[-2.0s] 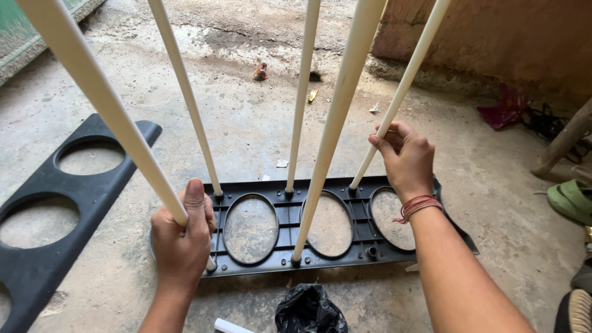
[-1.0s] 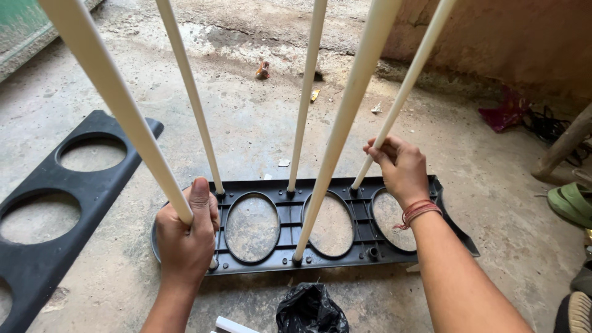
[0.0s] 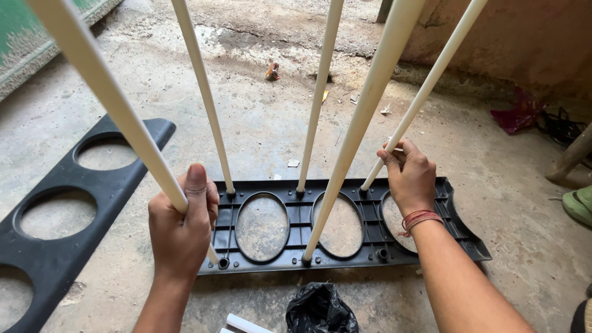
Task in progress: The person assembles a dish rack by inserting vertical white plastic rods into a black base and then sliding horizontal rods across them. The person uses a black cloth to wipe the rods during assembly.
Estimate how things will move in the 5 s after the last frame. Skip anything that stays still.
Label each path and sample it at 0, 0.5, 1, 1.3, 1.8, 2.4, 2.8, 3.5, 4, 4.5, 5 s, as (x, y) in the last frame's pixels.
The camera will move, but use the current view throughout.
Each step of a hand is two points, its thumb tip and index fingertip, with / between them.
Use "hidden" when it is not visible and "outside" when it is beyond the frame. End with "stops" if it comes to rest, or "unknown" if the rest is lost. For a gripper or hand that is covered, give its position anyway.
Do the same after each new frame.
white plastic rod: (137, 134) (140, 137) (169, 126) (67, 127) outside stops
crumpled black cloth: (321, 311) (321, 311) (321, 311) (321, 311) (292, 313) (373, 289) (382, 265) (425, 255) (405, 282) (398, 303) (478, 246)
white plastic rod: (249, 326) (249, 326) (249, 326) (249, 326) (249, 326) (251, 313) (325, 326) outside outside (227, 332) (265, 263)
left hand: (197, 173)/(219, 213) (201, 176)/(225, 211) (222, 187)/(229, 219) (202, 186)/(218, 217) (227, 229)/(158, 189) (237, 306)/(239, 294) (259, 299)/(256, 297) outside/(264, 319) (256, 295)/(251, 293) outside (130, 295)/(70, 319)
right hand: (380, 152)/(387, 148) (381, 150)/(387, 147) (383, 152)/(387, 149) (379, 211)/(386, 214) (299, 327)/(299, 310) (395, 267)/(383, 245) (410, 244)/(392, 233) (442, 212)/(428, 194) (404, 235)/(399, 216) (377, 258)/(371, 229) (484, 199)/(492, 186)

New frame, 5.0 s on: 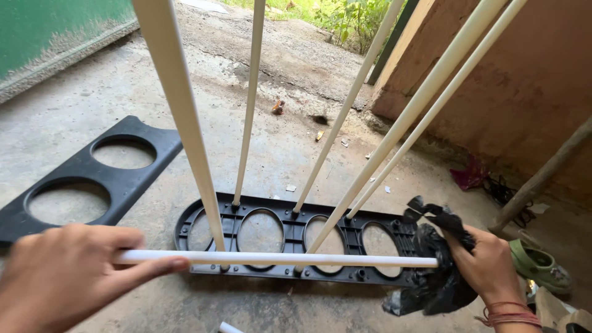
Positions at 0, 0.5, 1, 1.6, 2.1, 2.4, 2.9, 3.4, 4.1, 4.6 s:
crumpled black cloth: (438, 264) (428, 248) (441, 321) (508, 264) (428, 279) (455, 252) (413, 265) (411, 271) (421, 268) (431, 270)
white plastic rod: (282, 259) (283, 251) (278, 269) (259, 259) (257, 252) (257, 248) (264, 247) (272, 249) (286, 254) (295, 250)
left hand: (167, 275)/(112, 290) (181, 261)/(131, 277) (146, 273)/(89, 284) (139, 261)/(87, 273) (150, 258)/(85, 280) (144, 258)/(76, 282) (151, 257)/(87, 275) (160, 257)/(111, 260) (164, 244)/(158, 259) (156, 246)/(137, 260)
right hand: (444, 229)/(449, 221) (442, 241)/(435, 212) (425, 305)/(437, 277) (525, 243)/(527, 228) (422, 268)/(415, 252) (466, 239)/(461, 227) (398, 255)/(413, 251) (394, 256)/(416, 261) (402, 249)/(427, 260) (414, 250)/(436, 259)

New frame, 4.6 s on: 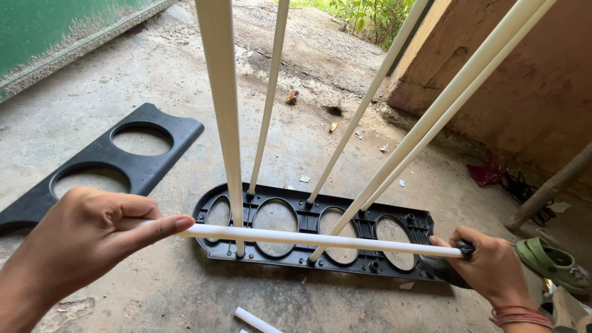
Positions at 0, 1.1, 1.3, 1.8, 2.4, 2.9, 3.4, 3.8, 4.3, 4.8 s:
crumpled black cloth: (450, 265) (444, 261) (418, 262) (409, 264) (398, 264) (414, 263) (427, 261) (430, 260) (418, 270) (391, 278)
white plastic rod: (314, 240) (312, 234) (327, 245) (330, 246) (331, 250) (323, 245) (325, 239) (330, 233) (342, 243) (349, 257)
left hand: (183, 229)/(164, 242) (182, 204)/(166, 228) (197, 217)/(176, 249) (200, 214)/(189, 240) (210, 220)/(201, 246) (188, 214)/(174, 244) (194, 201)/(192, 215) (194, 193)/(189, 221) (217, 215)/(204, 243) (241, 230)/(228, 256)
right hand: (431, 244)/(453, 254) (427, 240)/(449, 252) (405, 246)/(425, 254) (396, 246)/(413, 255) (390, 248)/(407, 255) (400, 247)/(418, 256) (413, 240)/(433, 252) (417, 238)/(435, 251) (412, 252)/(418, 251) (385, 260)/(394, 261)

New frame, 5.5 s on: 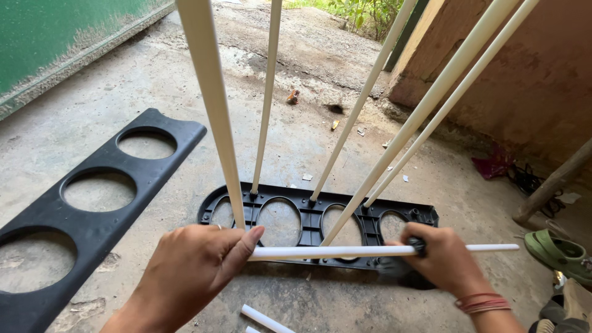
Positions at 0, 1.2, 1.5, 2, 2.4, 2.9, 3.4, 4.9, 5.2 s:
crumpled black cloth: (405, 266) (421, 267) (417, 267) (434, 263) (430, 258) (410, 277) (378, 277) (430, 268) (388, 266)
white plastic rod: (361, 252) (341, 245) (320, 241) (320, 237) (340, 235) (360, 255) (338, 254) (336, 246) (362, 257)
left hand: (258, 234)/(241, 262) (210, 223)/(209, 244) (185, 207)/(175, 235) (177, 202)/(175, 220) (216, 210)/(207, 228) (249, 233)/(234, 261) (228, 226)/(211, 262) (205, 227)/(197, 254) (241, 246)/(228, 274)
right hand: (393, 248)/(403, 251) (415, 251)/(415, 243) (412, 251)/(412, 243) (426, 241)/(433, 236) (420, 240)/(428, 237) (397, 260)/(401, 255) (372, 260)/(377, 253) (420, 251)/(420, 243) (374, 254)/(379, 249)

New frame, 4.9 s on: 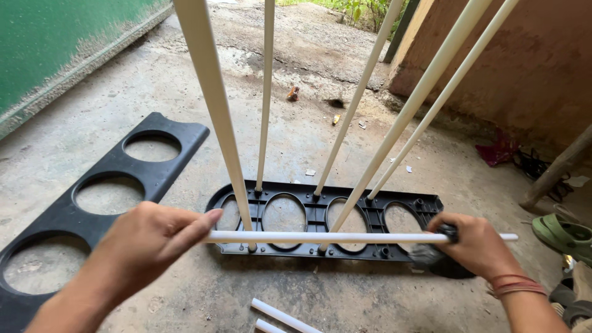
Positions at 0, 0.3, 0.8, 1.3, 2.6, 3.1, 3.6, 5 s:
crumpled black cloth: (438, 256) (395, 256) (443, 269) (438, 263) (396, 247) (385, 252) (425, 255) (436, 281)
white plastic rod: (342, 238) (368, 247) (356, 247) (353, 235) (410, 237) (404, 238) (385, 237) (495, 293)
left hand: (214, 223)/(208, 250) (250, 240)/(239, 268) (242, 236)/(231, 255) (218, 216)/(214, 233) (302, 258)/(286, 248) (287, 246)/(276, 235) (257, 235)/(240, 249) (393, 255)/(363, 281)
right hand: (427, 240)/(427, 232) (381, 245)/(385, 240) (427, 251)/(428, 243) (426, 246)/(425, 239) (380, 223)/(392, 225) (375, 234)/(386, 234) (416, 239)/(417, 232) (424, 255)/(437, 261)

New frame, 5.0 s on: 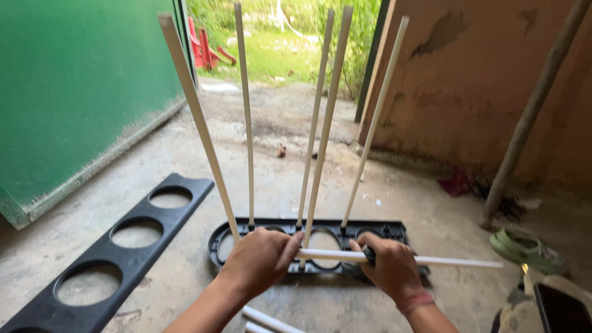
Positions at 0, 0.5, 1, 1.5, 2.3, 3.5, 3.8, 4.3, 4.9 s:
crumpled black cloth: (360, 264) (361, 224) (350, 250) (276, 216) (284, 228) (352, 217) (358, 217) (417, 171) (458, 173)
white plastic rod: (384, 258) (369, 183) (327, 214) (346, 226) (348, 232) (369, 179) (377, 182) (415, 168) (443, 180)
left hand: (304, 230)/(295, 254) (385, 57)/(372, 105) (288, 114)/(300, 139) (310, 149)/(298, 150) (308, 166)/(299, 185) (359, 139)/(354, 62) (369, 136)/(366, 55) (420, 169)/(435, 70) (473, 194)/(486, 84)
right hand: (350, 245)/(360, 249) (331, 188)/(339, 202) (329, 244)/(329, 240) (281, 194)/(287, 192) (287, 205)/(293, 198) (357, 179)/(351, 183) (356, 184)/(356, 190) (390, 155)/(403, 141) (429, 165)/(431, 162)

